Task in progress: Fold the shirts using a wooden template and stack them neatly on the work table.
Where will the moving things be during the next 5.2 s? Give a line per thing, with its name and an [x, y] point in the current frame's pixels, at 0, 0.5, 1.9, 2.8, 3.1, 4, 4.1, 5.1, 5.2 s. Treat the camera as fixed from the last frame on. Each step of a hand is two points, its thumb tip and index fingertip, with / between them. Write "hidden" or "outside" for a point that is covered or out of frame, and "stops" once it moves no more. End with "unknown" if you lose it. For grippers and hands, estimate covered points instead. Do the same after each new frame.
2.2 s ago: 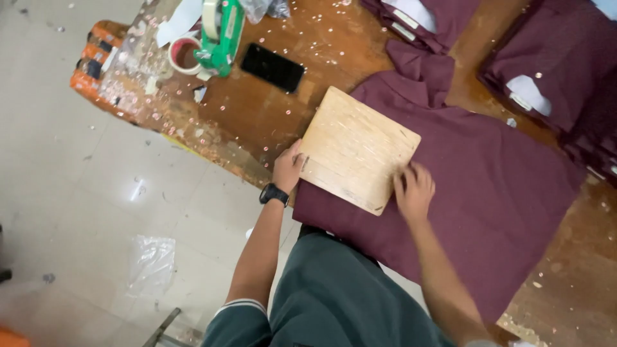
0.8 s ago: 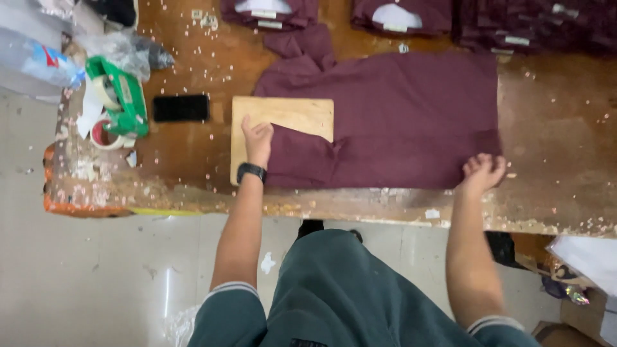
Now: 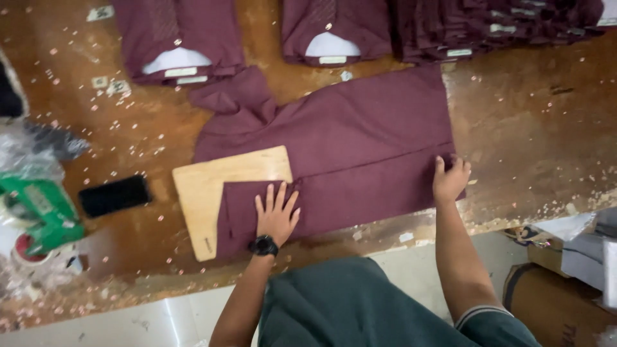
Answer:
maroon shirt: [337, 159] [336, 146] [333, 181] [334, 187] [334, 187] [334, 187] [333, 185] [301, 199] [299, 206]
left hand: [298, 209]/[297, 192] [299, 201]/[298, 184] [232, 221]/[226, 217] [297, 220]/[293, 200] [310, 214]/[302, 192] [446, 223]/[443, 200] [453, 221]/[458, 200] [367, 233]/[353, 232] [397, 235]/[374, 222]
right hand: [438, 159]/[452, 157] [475, 143]/[482, 146] [442, 174]/[443, 162] [395, 243]/[397, 229] [369, 215]/[371, 198] [480, 150]/[488, 136] [457, 134]/[462, 117] [408, 186]/[386, 188] [399, 185]/[383, 188]

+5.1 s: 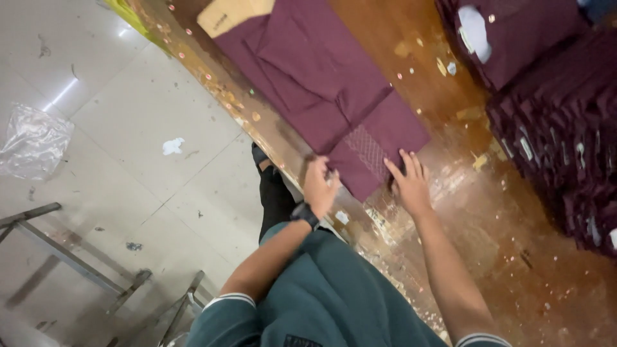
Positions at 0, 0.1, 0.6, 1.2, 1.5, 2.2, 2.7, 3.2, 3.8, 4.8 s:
wooden folding board: [231, 12] [231, 12] [231, 12] outside [317, 85] [320, 137] [324, 144] [366, 189] [442, 196] [442, 196]
maroon shirt: [323, 92] [317, 91] [299, 53] [281, 47] [285, 30] [298, 69] [302, 75] [311, 80] [324, 62] outside
left hand: [335, 170]/[326, 158] [353, 195]/[350, 169] [263, 59]/[270, 62] [201, 24]/[201, 33] [227, 93]/[220, 81] [265, 128]/[259, 123] [246, 100]/[239, 95] [254, 77]/[255, 86] [270, 59]/[258, 55] outside
right hand: [396, 181]/[386, 160] [392, 172]/[381, 159] [270, 12]/[281, 12] outside [344, 12]/[351, 8] [356, 101]/[360, 92] [333, 151]/[331, 151] [391, 232]/[390, 231] [379, 136]/[388, 129] outside

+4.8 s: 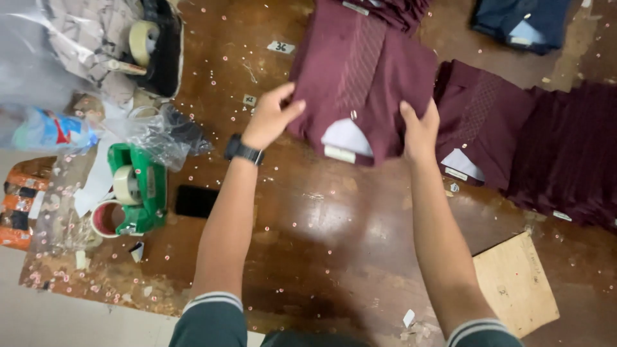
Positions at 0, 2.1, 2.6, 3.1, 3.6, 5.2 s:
maroon shirt: [364, 82] hidden hidden hidden hidden [526, 91]
left hand: [301, 104]/[298, 85] outside/[200, 345] [244, 342]/[245, 325] [264, 343]/[264, 330] [239, 346]/[239, 335] outside
right hand: [403, 102]/[416, 84] [307, 265]/[315, 246] [256, 340]/[255, 325] [293, 317]/[297, 307] [266, 324]/[270, 312] [304, 342]/[301, 332]

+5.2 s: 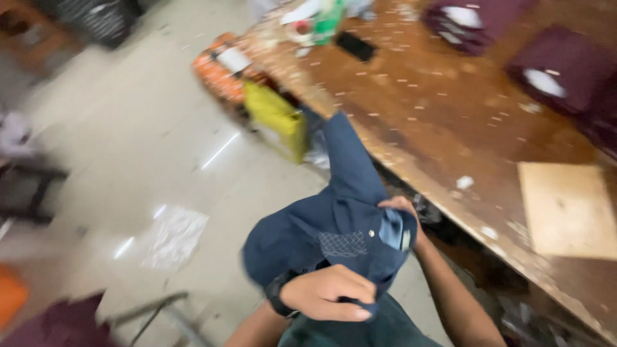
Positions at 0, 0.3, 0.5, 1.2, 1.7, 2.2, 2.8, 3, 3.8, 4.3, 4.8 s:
wooden folding board: [567, 210] [567, 210] [567, 210] [567, 210] [567, 210] [567, 210] [603, 211] outside [455, 124] [418, 73] [444, 76]
navy blue shirt: [333, 227] [432, 220] [457, 246] [539, 88] [471, 113] [515, 128] [515, 128] [515, 128] [515, 128] [515, 128] [479, 151]
left hand: [370, 312]/[361, 315] [479, 200]/[449, 206] [480, 201]/[468, 211] [375, 135]/[375, 136] [417, 85]/[419, 75] [454, 80]/[451, 68] [505, 182]/[517, 174] [514, 189]/[526, 181] [385, 96]/[387, 92] [362, 92]/[361, 85] [357, 146]/[353, 134]
right hand: [388, 221]/[381, 217] [458, 299]/[456, 290] outside/[489, 346] [527, 19]/[532, 4] [527, 171]/[546, 177] [541, 167]/[562, 164] [616, 206]/outside outside [502, 116]/[501, 120] [435, 109]/[445, 102] [473, 266]/[459, 265]

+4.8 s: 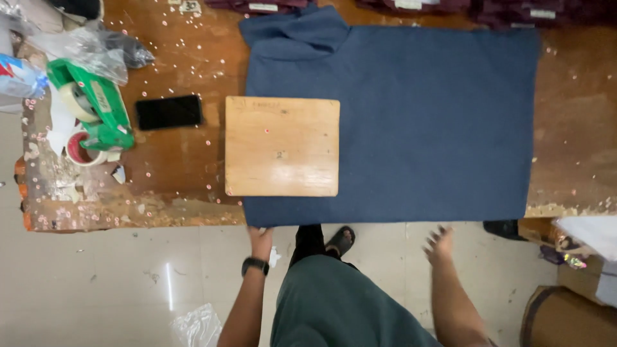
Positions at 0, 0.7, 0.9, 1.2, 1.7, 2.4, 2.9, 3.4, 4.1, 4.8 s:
navy blue shirt: [390, 120] [404, 134] [397, 114] [395, 110] [395, 110] [390, 107] [395, 138] [395, 142] [395, 142] [371, 144]
left hand: [274, 223]/[260, 207] [271, 201]/[247, 183] [265, 130]/[253, 119] [318, 167]/[313, 149] [355, 162]/[359, 144] [282, 40]/[271, 51] [266, 161]/[267, 153] [353, 165]/[356, 144] [445, 174]/[447, 152] [524, 194]/[532, 168]
right hand: [451, 229]/[438, 227] [550, 215]/[547, 202] [531, 162]/[550, 171] [419, 196]/[437, 179] [455, 136]/[467, 126] [484, 37]/[483, 17] [510, 172]/[513, 158] [456, 183]/[467, 166] [569, 154]/[573, 149] [519, 119]/[522, 108]

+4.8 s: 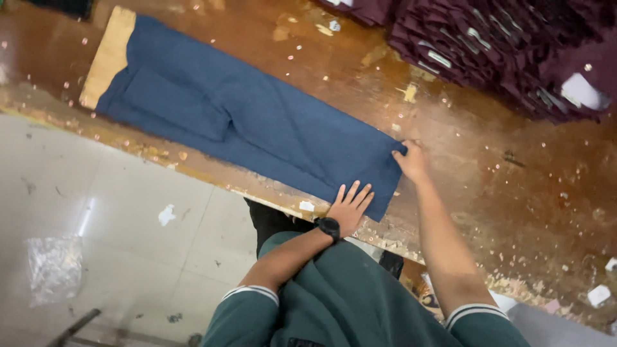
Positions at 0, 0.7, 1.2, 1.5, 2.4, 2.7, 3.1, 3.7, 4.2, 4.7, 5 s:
wooden folding board: [108, 58] [108, 58] [108, 58] [108, 58] [205, 131] [224, 154] [228, 154] [224, 147] [250, 157] [326, 87] [325, 69]
navy blue shirt: [255, 120] [217, 106] [178, 91] [171, 91] [168, 76] [192, 98] [196, 98] [200, 96] [204, 97] [200, 99] [187, 97]
left hand: [362, 217]/[373, 193] [236, 158]/[239, 162] [230, 153]/[228, 151] [94, 90]/[125, 114] [137, 159]/[132, 149] [157, 164]/[150, 157] [157, 152]/[153, 153] [153, 77]/[144, 58] [149, 69]/[142, 55] [139, 120]/[122, 120] [160, 127]/[149, 131]
right hand: [393, 153]/[400, 144] [303, 146]/[284, 133] [233, 109]/[237, 106] [89, 64]/[94, 62] [192, 36]/[193, 43] [249, 90]/[242, 77] [242, 95]/[246, 80] [237, 148]/[237, 151] [263, 167]/[268, 172] [317, 109]/[325, 106] [199, 74]/[200, 44]

